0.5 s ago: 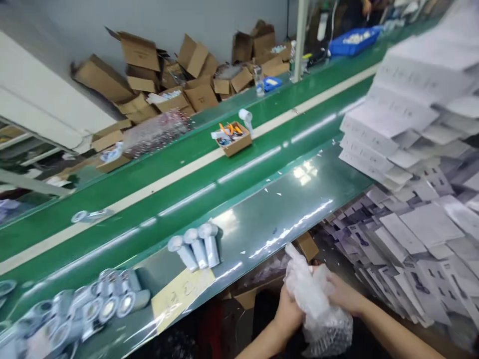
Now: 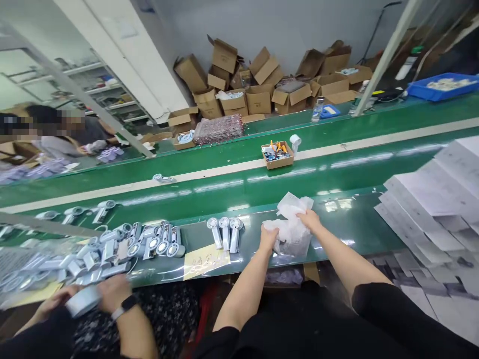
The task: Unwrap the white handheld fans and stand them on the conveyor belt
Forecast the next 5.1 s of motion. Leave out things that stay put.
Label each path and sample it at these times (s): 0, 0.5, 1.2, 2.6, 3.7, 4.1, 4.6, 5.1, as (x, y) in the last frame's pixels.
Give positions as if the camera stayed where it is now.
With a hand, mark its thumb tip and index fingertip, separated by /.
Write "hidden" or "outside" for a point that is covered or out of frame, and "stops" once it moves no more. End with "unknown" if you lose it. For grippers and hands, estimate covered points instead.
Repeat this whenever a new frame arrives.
white handheld fan: (236, 232) (236, 232) hidden (311, 261) (307, 320) outside hidden hidden
bunch of bubble wrap bags: (290, 228) (280, 220) stops
bubble wrap bag: hidden hidden hidden (287, 242) (304, 300) outside hidden hidden
left hand: (280, 228)/(272, 221) (263, 236)/(246, 228) unknown
right hand: (297, 215)/(299, 214) (281, 208)/(286, 204) (289, 237)/(289, 242) (303, 254)/(296, 239) (325, 329)/(328, 340) outside unknown

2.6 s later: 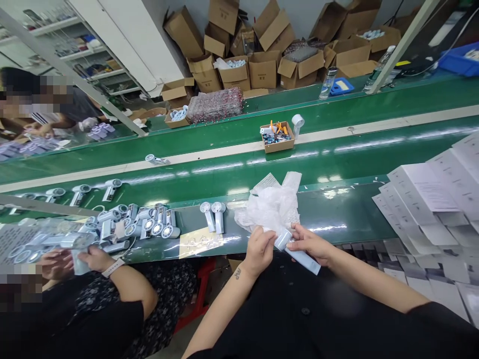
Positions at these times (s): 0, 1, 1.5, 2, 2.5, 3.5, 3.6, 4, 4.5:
white handheld fan: (296, 251) (286, 302) (324, 348) hidden hidden hidden hidden hidden hidden
white handheld fan: (219, 215) (219, 215) (218, 214) (218, 214) (218, 213) (296, 265) (293, 266) (269, 245) (278, 220)
bubble wrap bag: (275, 231) (285, 285) (328, 353) hidden hidden hidden hidden hidden hidden
bubble wrap bag: hidden hidden hidden hidden hidden (248, 214) (248, 213) (247, 218) (262, 209)
left hand: (270, 238)/(274, 237) (282, 286)/(279, 288) outside (285, 233)/(282, 228) (230, 223)/(220, 219) (266, 214)/(267, 214) (263, 219)/(265, 218) (251, 231)/(251, 231) (261, 210)/(263, 211)
right hand: (289, 244)/(285, 228) (302, 311)/(304, 320) outside outside unknown

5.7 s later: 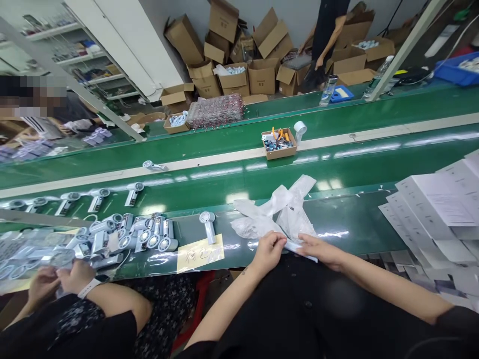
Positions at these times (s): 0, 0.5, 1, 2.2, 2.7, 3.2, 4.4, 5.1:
white handheld fan: (299, 248) (305, 233) (297, 238) outside hidden hidden hidden hidden
white handheld fan: (208, 225) (208, 225) (208, 225) (235, 214) (281, 248) (347, 297) (350, 284) (335, 332)
bubble wrap bag: (288, 239) (292, 224) (291, 233) outside hidden hidden hidden hidden
bubble wrap bag: hidden hidden hidden hidden hidden hidden (312, 258) (309, 281)
left hand: (283, 240)/(286, 242) (285, 236)/(278, 221) (289, 228)/(289, 236) (241, 223)/(243, 225) unknown
right hand: (298, 246)/(294, 237) (304, 229)/(302, 219) (295, 229)/(296, 227) outside unknown

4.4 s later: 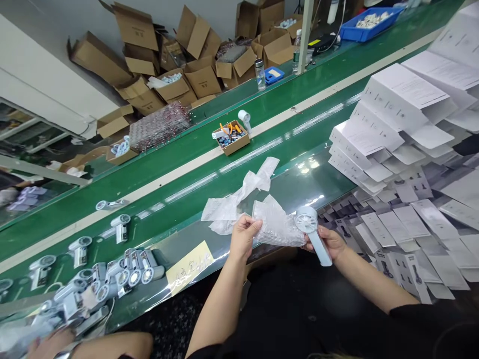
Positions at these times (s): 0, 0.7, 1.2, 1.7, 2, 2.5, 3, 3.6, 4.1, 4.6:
white handheld fan: (313, 234) (302, 281) (339, 306) (373, 325) (402, 326) outside hidden hidden hidden hidden
bubble wrap bag: (277, 227) (277, 247) (303, 248) (338, 262) (383, 311) outside hidden hidden hidden hidden
bubble wrap bag: hidden (273, 213) (273, 213) (273, 213) (273, 213) (273, 213) (274, 209) (283, 217) (263, 212) (268, 204)
left hand: (259, 221)/(253, 224) (274, 252)/(275, 254) (310, 287)/(315, 288) (365, 295)/(365, 300) (377, 306)/(371, 308) (393, 294)/(390, 293) (287, 230)/(286, 217) (279, 244)/(288, 241) (198, 251)/(200, 247) (229, 226)/(226, 219)
right hand: (320, 231)/(309, 227) (303, 272)/(297, 263) (327, 278)/(327, 267) (357, 292)/(358, 297) (406, 348)/(411, 357) outside outside (285, 224)/(282, 223) (265, 203)/(262, 196) (270, 219)/(269, 208)

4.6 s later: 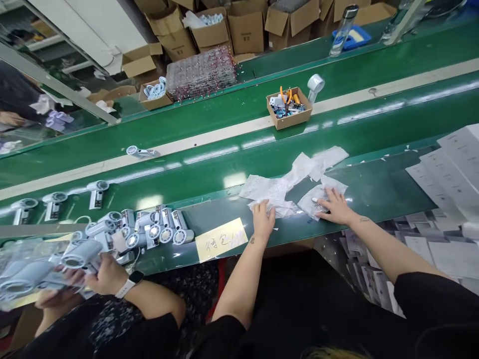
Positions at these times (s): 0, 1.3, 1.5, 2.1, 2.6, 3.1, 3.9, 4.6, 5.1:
bunch of bubble wrap bags: (283, 185) (328, 198) (344, 195) (346, 199) (336, 199) (356, 194) (336, 191) (350, 189) (356, 204)
bubble wrap bag: (320, 197) (336, 203) hidden hidden hidden hidden hidden hidden hidden
bubble wrap bag: (329, 160) (329, 160) (329, 160) (329, 160) (337, 155) (373, 189) hidden hidden hidden
bubble wrap bag: (277, 208) (277, 208) (277, 208) (277, 208) (277, 208) (277, 208) (291, 197) (365, 188) (381, 216)
left hand: (274, 210)/(269, 201) (306, 175)/(302, 173) (346, 193)/(341, 191) (367, 232)/(359, 235) (321, 161)/(320, 162) (371, 184)/(372, 173) (292, 196)/(291, 196) (336, 180)/(327, 190) (345, 211)/(329, 201)
right hand: (316, 213)/(315, 201) (340, 186)/(352, 172) (363, 179)/(346, 176) (368, 171)/(365, 166) (335, 213)/(327, 204) (401, 168)/(371, 169) (343, 198)/(340, 187) (385, 186)/(372, 185) (395, 196)/(385, 188)

